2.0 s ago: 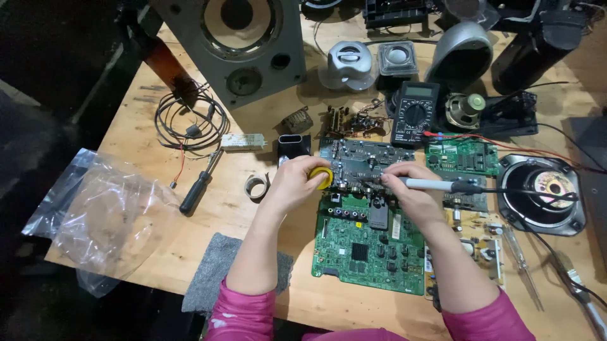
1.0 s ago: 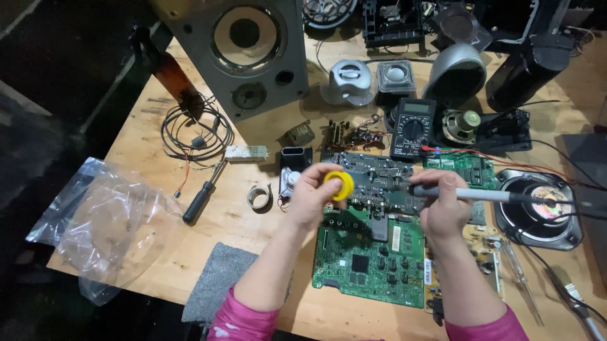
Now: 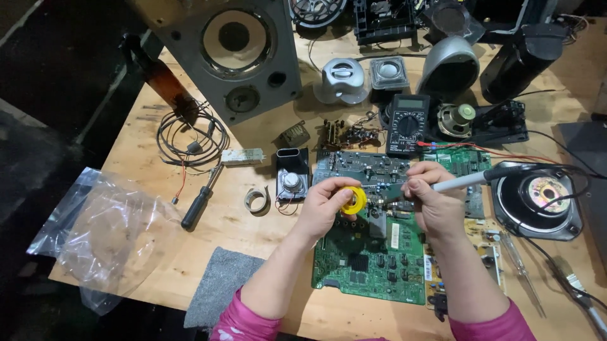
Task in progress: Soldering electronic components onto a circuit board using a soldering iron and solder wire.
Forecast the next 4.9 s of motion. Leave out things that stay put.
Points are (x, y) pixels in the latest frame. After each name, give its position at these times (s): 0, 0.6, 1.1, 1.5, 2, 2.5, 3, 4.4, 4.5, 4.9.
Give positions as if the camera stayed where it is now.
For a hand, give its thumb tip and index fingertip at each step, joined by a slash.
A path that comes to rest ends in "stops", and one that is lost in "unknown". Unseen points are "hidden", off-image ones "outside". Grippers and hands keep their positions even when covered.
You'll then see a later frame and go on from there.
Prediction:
yellow solder wire spool: (353, 200) (323, 188) (318, 189) (322, 191) (321, 190) (321, 188) (322, 187) (316, 184) stops
gray-handled soldering iron: (450, 185) (469, 188) (426, 187) (423, 189) (422, 191) (422, 189) (433, 191) (465, 188) (478, 187) outside
left hand: (351, 191)/(357, 182) (324, 181)/(330, 175) (321, 183)/(327, 177) (324, 186)/(331, 180) (323, 184)/(331, 177) (325, 184)/(331, 177) (325, 181)/(329, 176) (321, 180)/(324, 172) stops
right hand: (408, 179)/(411, 180) (458, 183)/(424, 183) (394, 184)/(395, 182) (392, 185)/(392, 183) (389, 190)/(389, 182) (384, 188)/(387, 179) (395, 187)/(393, 180) (424, 180)/(420, 173) (436, 178)/(433, 169) (573, 171)/(575, 162)

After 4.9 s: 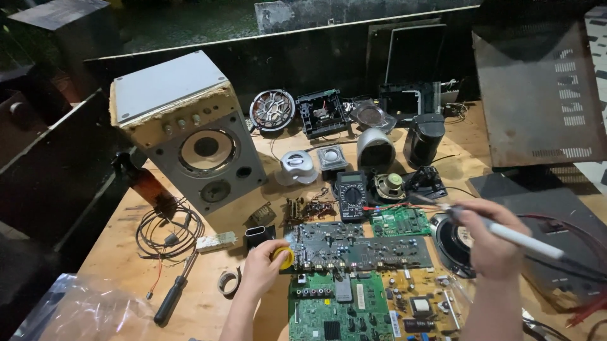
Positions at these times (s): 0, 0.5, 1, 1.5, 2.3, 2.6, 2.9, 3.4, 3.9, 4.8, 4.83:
yellow solder wire spool: (283, 257) (283, 258) (284, 258) (285, 257) (285, 257) (287, 257) (307, 256) (324, 258) (348, 275) (350, 280) (351, 281)
gray-handled soldering iron: (498, 229) (521, 231) (524, 232) (519, 230) (514, 229) (516, 228) (486, 227) (413, 241) (397, 256) (425, 271) (426, 271)
left hand: (286, 252)/(290, 245) (287, 255)/(290, 246) (287, 255)/(291, 248) (286, 255)/(291, 246) (287, 255)/(291, 249) (288, 255)/(291, 247) (308, 254)/(309, 246) (323, 254)/(320, 244) (348, 270)/(345, 261) (350, 275)/(348, 264) (350, 275)/(348, 264)
right hand: (463, 212)/(460, 205) (492, 208)/(485, 204) (490, 207)/(483, 203) (485, 207)/(478, 203) (482, 206)/(475, 202) (482, 206)/(476, 202) (449, 212)/(442, 209) (376, 240)/(369, 234) (361, 262)/(356, 256) (381, 265)/(379, 263) (382, 265)/(380, 263)

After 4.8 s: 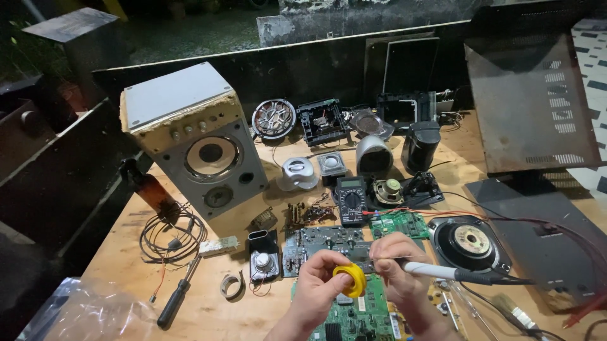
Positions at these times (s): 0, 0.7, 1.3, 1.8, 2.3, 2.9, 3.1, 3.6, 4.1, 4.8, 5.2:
yellow solder wire spool: (350, 280) (351, 282) (344, 279) (342, 278) (332, 272) (295, 255) (290, 256) (287, 261) stops
gray-handled soldering iron: (422, 268) (431, 272) (440, 274) (450, 273) (468, 267) (445, 237) (402, 234) (375, 243) (369, 247) stops
left hand: (350, 275)/(347, 265) (350, 276)/(352, 261) (343, 274)/(347, 261) (340, 272)/(346, 261) (331, 267)/(336, 255) (293, 255)/(301, 247) (292, 256)/(296, 245) (289, 259)/(295, 250) stops
right hand: (380, 262)/(378, 261) (391, 263)/(387, 262) (394, 261)/(394, 262) (407, 260)/(405, 259) (428, 251)/(421, 255) (421, 225)/(413, 228) (382, 227)/(370, 237) (345, 245)/(346, 239) (340, 251)/(341, 245) stops

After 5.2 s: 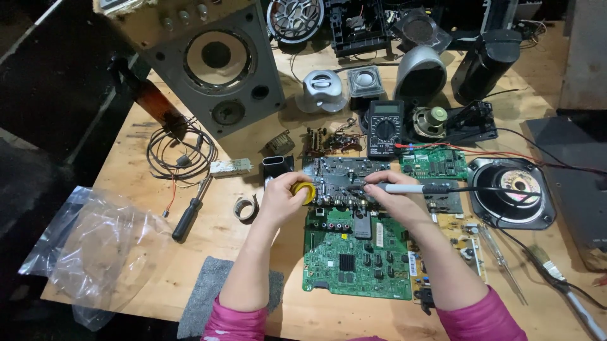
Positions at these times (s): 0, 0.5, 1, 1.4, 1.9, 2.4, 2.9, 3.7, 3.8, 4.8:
yellow solder wire spool: (303, 192) (304, 193) (303, 192) (301, 192) (302, 192) (303, 192) (289, 187) (290, 187) (296, 182) (333, 204)
gray-handled soldering iron: (399, 189) (399, 188) (396, 188) (399, 187) (398, 188) (396, 187) (410, 181) (405, 191) (411, 192) (421, 204)
left hand: (304, 189)/(311, 181) (304, 190)/(312, 182) (304, 189)/(311, 181) (300, 189)/(309, 181) (303, 190)/(310, 182) (303, 191)/(311, 182) (290, 186)/(297, 175) (292, 185)/(296, 176) (299, 180)/(297, 169) (334, 198)/(332, 188)

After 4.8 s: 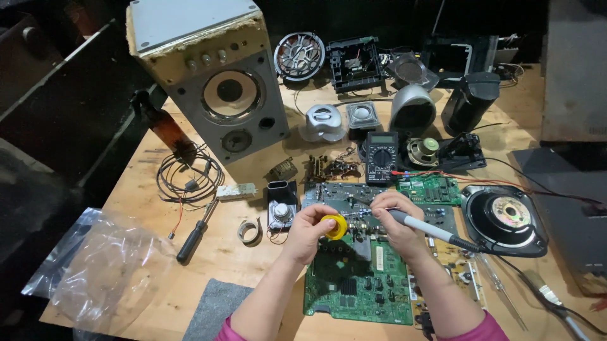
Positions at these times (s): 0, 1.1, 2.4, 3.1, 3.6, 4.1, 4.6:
yellow solder wire spool: (334, 226) (295, 207) (296, 215) (294, 213) stops
gray-handled soldering iron: (417, 224) (434, 212) (387, 217) (384, 219) (383, 221) stops
left hand: (335, 220)/(333, 210) (299, 201)/(298, 193) (299, 211)/(305, 202) (297, 210)/(302, 202) (294, 210)/(300, 202) stops
right hand: (371, 207)/(373, 210) (396, 191)/(388, 201) (357, 219)/(357, 207) (356, 222)/(355, 208) stops

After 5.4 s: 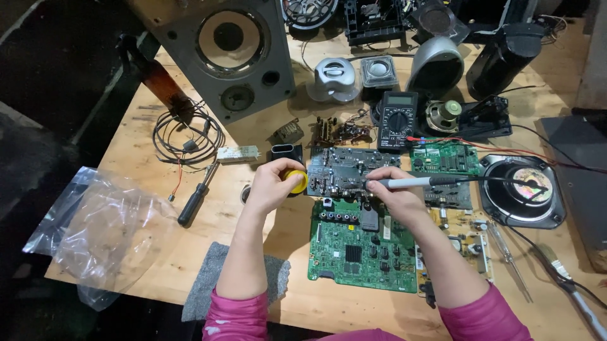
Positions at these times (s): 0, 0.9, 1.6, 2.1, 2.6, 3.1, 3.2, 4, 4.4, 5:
yellow solder wire spool: (296, 181) (301, 185) (304, 186) (307, 186) (306, 186) (309, 187) (309, 187) (311, 188) (312, 189) (315, 190)
gray-handled soldering iron: (403, 182) (401, 185) (403, 185) (406, 185) (405, 185) (406, 185) (407, 185) (416, 183) (411, 181) (421, 179)
left hand: (299, 178)/(305, 168) (304, 182)/(310, 172) (307, 182)/(313, 172) (310, 183)/(315, 173) (310, 183)/(315, 172) (312, 183)/(317, 173) (313, 184)/(318, 174) (314, 184)/(319, 175) (315, 186)/(320, 176) (319, 186)/(324, 176)
right hand: (366, 185)/(369, 178) (367, 186)/(368, 180) (369, 187)/(369, 180) (372, 187)/(372, 181) (374, 189)/(372, 183) (375, 187)/(374, 181) (376, 186)/(375, 181) (381, 186)/(381, 180) (377, 185)/(377, 179) (385, 183)/(386, 178)

